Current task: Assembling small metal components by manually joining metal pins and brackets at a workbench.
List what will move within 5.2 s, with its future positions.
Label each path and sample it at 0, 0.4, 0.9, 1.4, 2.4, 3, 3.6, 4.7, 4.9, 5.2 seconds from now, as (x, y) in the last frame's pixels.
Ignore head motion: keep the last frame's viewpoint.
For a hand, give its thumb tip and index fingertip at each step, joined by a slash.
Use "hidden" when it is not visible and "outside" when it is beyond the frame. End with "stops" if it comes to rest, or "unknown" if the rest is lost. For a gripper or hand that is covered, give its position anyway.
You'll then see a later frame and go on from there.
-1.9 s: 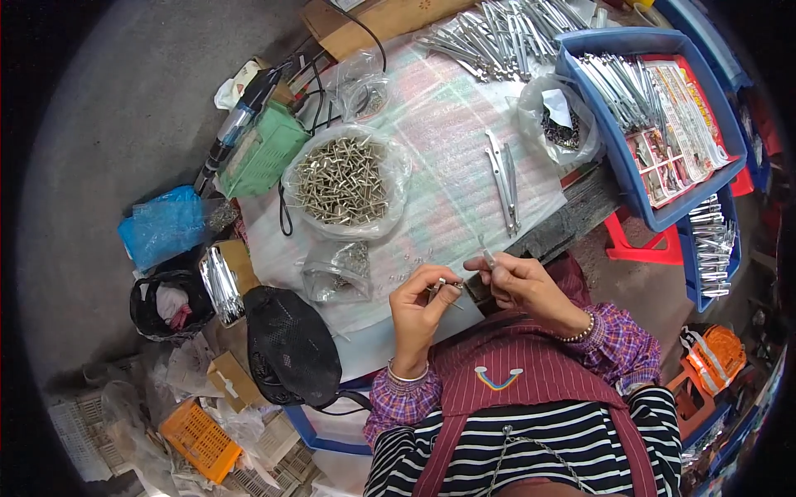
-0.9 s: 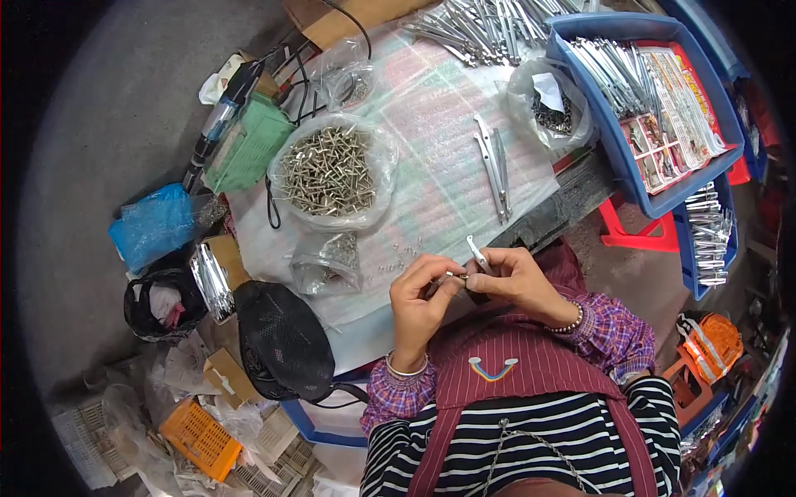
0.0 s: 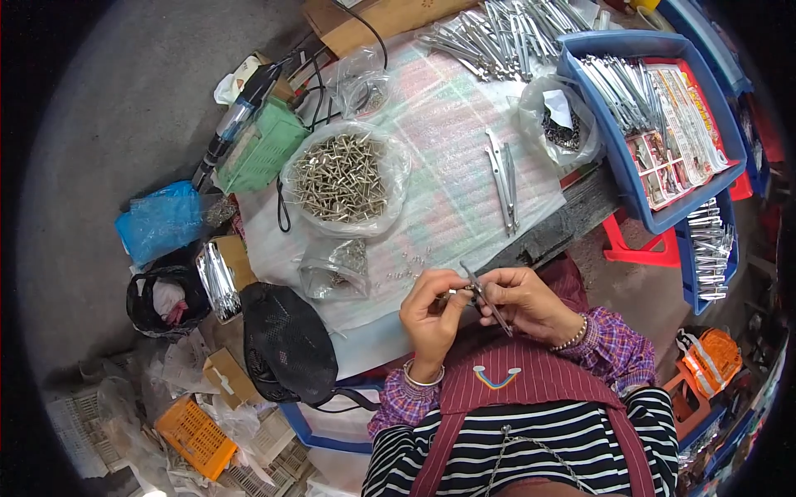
silver metal compass leg: (486, 299) (487, 304) (490, 303) (497, 296) (503, 277) (507, 276) (493, 290) (495, 280) (496, 280) (496, 286)
silver compass leg with threaded rod: (449, 294) (448, 303) (448, 294) (463, 292) (465, 307) (481, 302) (455, 302) (475, 286) stops
left hand: (467, 290)/(461, 285) (467, 294)/(464, 290) (469, 297)/(460, 285) (478, 293)/(475, 281) (482, 301)/(475, 290) (488, 300)/(484, 287) (473, 302)/(473, 295) (476, 293)/(471, 287) stops
right hand: (488, 285)/(474, 287) (486, 293)/(475, 291) (491, 302)/(477, 296) (494, 291)/(481, 284) (500, 286)/(494, 279) (500, 289)/(497, 280) (500, 297)/(497, 283) (492, 293)/(490, 275) stops

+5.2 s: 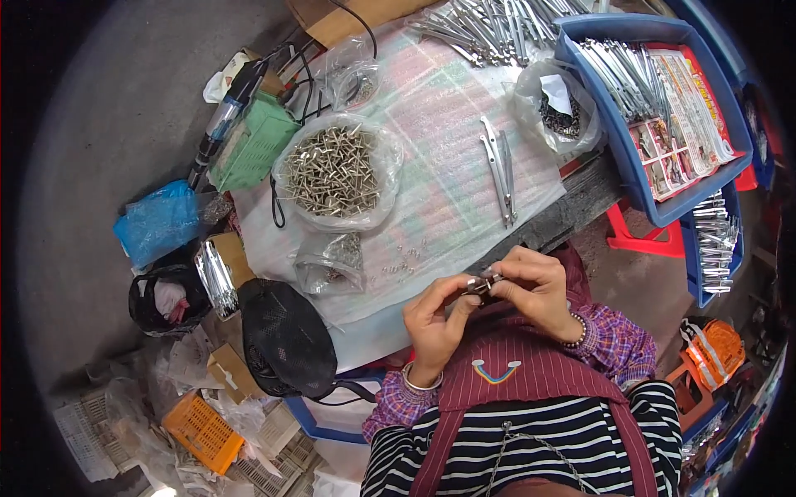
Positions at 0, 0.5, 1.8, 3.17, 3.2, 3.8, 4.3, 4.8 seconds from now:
silver metal compass leg: (494, 280) (481, 292) (480, 285) (470, 293) (471, 293) (471, 286) (468, 282) (468, 278)
silver compass leg with threaded rod: (473, 285) (467, 291) (471, 283) (461, 295) (461, 295) (461, 288) (458, 278) (458, 276)
left hand: (474, 291)/(467, 280) (467, 296)/(462, 284) (470, 291)/(465, 277) (454, 292)/(449, 281) (454, 294)/(449, 282) (458, 287)/(453, 275) (465, 276)/(457, 272) (464, 266)/(457, 278)
right hand: (492, 287)/(488, 271) (488, 298)/(485, 280) (487, 291)/(485, 281) (475, 326)/(471, 264) (474, 326)/(467, 271) (473, 309)/(467, 295) (475, 304)/(471, 290) (474, 301)/(469, 288)

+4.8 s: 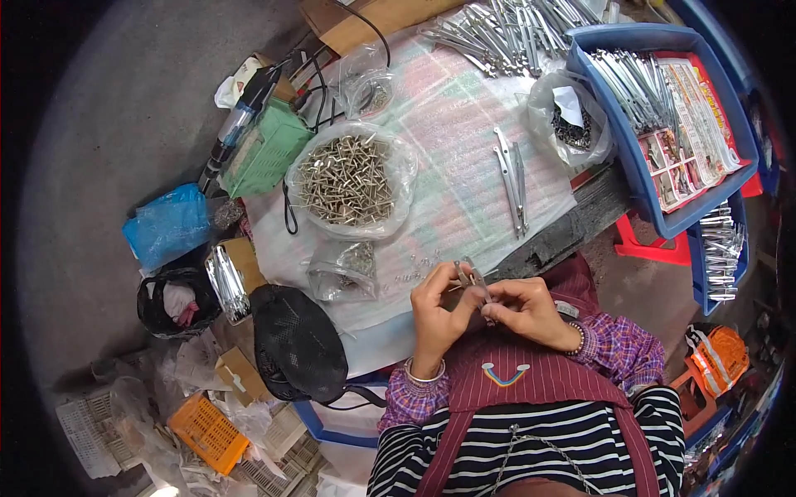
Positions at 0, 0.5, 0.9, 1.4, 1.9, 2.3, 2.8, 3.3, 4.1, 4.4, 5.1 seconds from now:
silver metal compass leg: (480, 287) (485, 287) (485, 286) (484, 280) (479, 280) (484, 275) (543, 118) outside hidden hidden hidden
silver compass leg with threaded rod: (470, 285) (475, 284) (476, 288) (476, 281) (471, 279) (477, 276) (538, 121) (559, 3) hidden hidden hidden
left hand: (477, 276)/(470, 287) (480, 277)/(474, 273) (476, 284)/(470, 275) (473, 279)/(468, 278) (475, 273)/(472, 275) (482, 271)/(478, 271) (463, 286)/(461, 276) (471, 301)/(474, 293) (466, 280)/(472, 273) (463, 255)/(463, 249) (466, 284)/(467, 279)
right hand: (486, 309)/(480, 296) (491, 307)/(486, 292) (492, 307)/(487, 292) (492, 302)/(488, 289) (492, 298)/(485, 288) (496, 294)/(485, 283) (545, 137)/(529, 124) (570, 9)/outside (562, 20)/outside (560, 22)/(554, 1) (597, 49)/(590, 27)

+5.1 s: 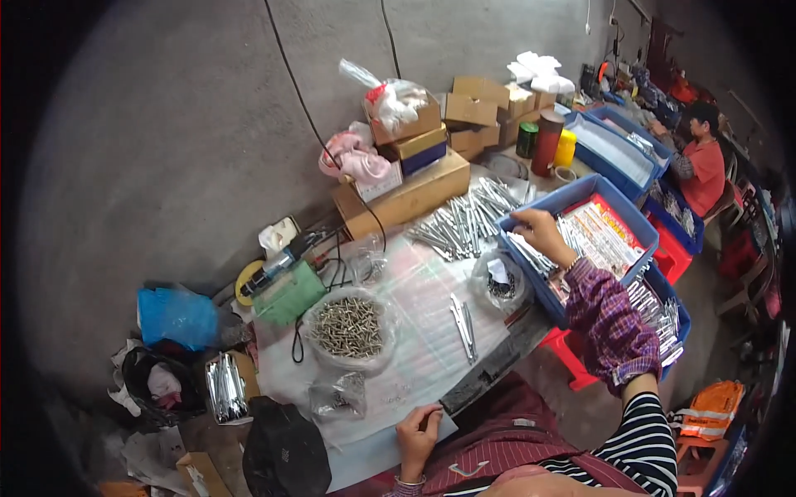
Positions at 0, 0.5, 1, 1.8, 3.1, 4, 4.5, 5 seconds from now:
silver metal compass leg: hidden hidden hidden hidden (198, 392) (455, 429) (478, 381) (412, 353)
left hand: (437, 412)/(437, 408) (443, 422)/(442, 418) (451, 415)/(448, 410) (217, 383)/(211, 385) (200, 383)/(197, 386) (431, 424)/(431, 417) (341, 399)/(339, 394) (341, 401)/(338, 395)
right hand: (518, 230)/(513, 216) (497, 211)/(500, 204) (515, 196)/(519, 191) (522, 191)/(521, 184) (559, 259)/(546, 248) (467, 441)/(453, 443) (481, 392)/(476, 394) (417, 356)/(412, 350)

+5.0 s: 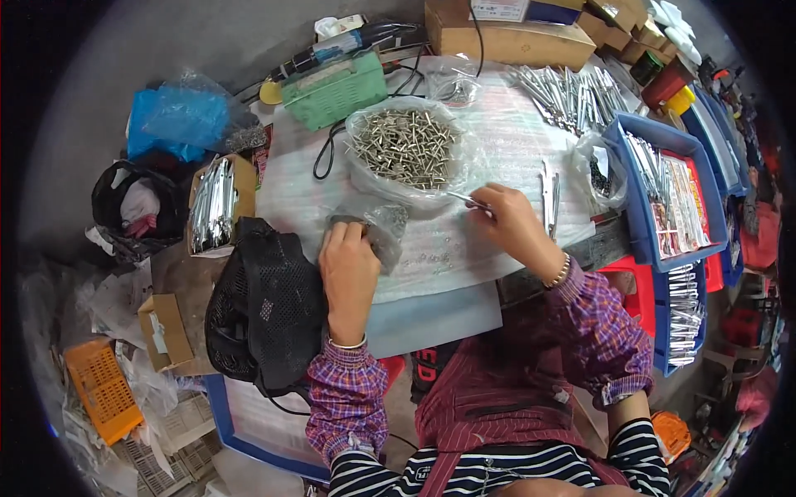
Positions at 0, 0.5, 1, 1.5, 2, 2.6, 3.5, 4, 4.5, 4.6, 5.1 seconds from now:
silver metal compass leg: (474, 205) (475, 220) (559, 292) (549, 304) (544, 308) (541, 310) (540, 314) (543, 331) (533, 352) (532, 354) (528, 358)
small metal pivot pin: hidden hidden (343, 241) (515, 316) (518, 325) (521, 329) (519, 331) (524, 332) (528, 343) (529, 345) (529, 352)
left hand: (362, 241)/(361, 232) (351, 240)/(350, 233) (340, 247)/(336, 238) (510, 317)/(514, 308) (511, 329)/(513, 317) (514, 330)/(518, 320) (516, 328)/(518, 323) (523, 330)/(526, 327) (524, 339)/(528, 337) (523, 342)/(529, 340) (519, 351)/(529, 347)
right hand: (479, 210)/(474, 201) (481, 238)/(481, 231) (541, 303)/(535, 298) (530, 319)/(524, 312) (524, 328)/(522, 315) (525, 331)/(520, 313) (527, 327)/(516, 321) (544, 344)/(542, 322) (543, 355)/(547, 341) (541, 358)/(546, 342) (540, 361)/(545, 348)

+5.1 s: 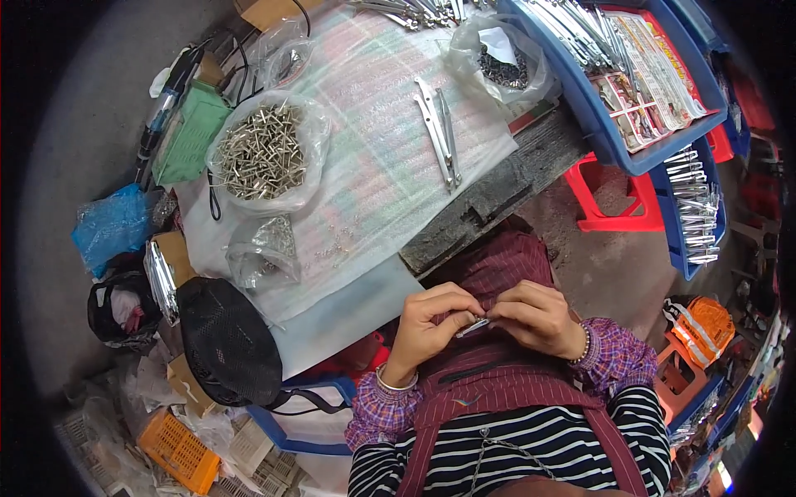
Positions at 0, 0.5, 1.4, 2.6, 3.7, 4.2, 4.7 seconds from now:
silver metal compass leg: (480, 324) (477, 330) (475, 330) (471, 314) (442, 313) (417, 326) (398, 326)
left hand: (468, 316)/(478, 311) (468, 318)/(475, 313) (470, 322)/(476, 316) (467, 319)/(472, 303) (450, 311)/(442, 304) (400, 324)/(402, 313) (384, 322)/(388, 309)
right hand: (498, 323)/(495, 311) (497, 324)/(493, 315) (496, 325)/(493, 320) (496, 310)/(485, 303) (465, 315)/(459, 304) (429, 264)/(423, 250) (309, 167)/(293, 163)

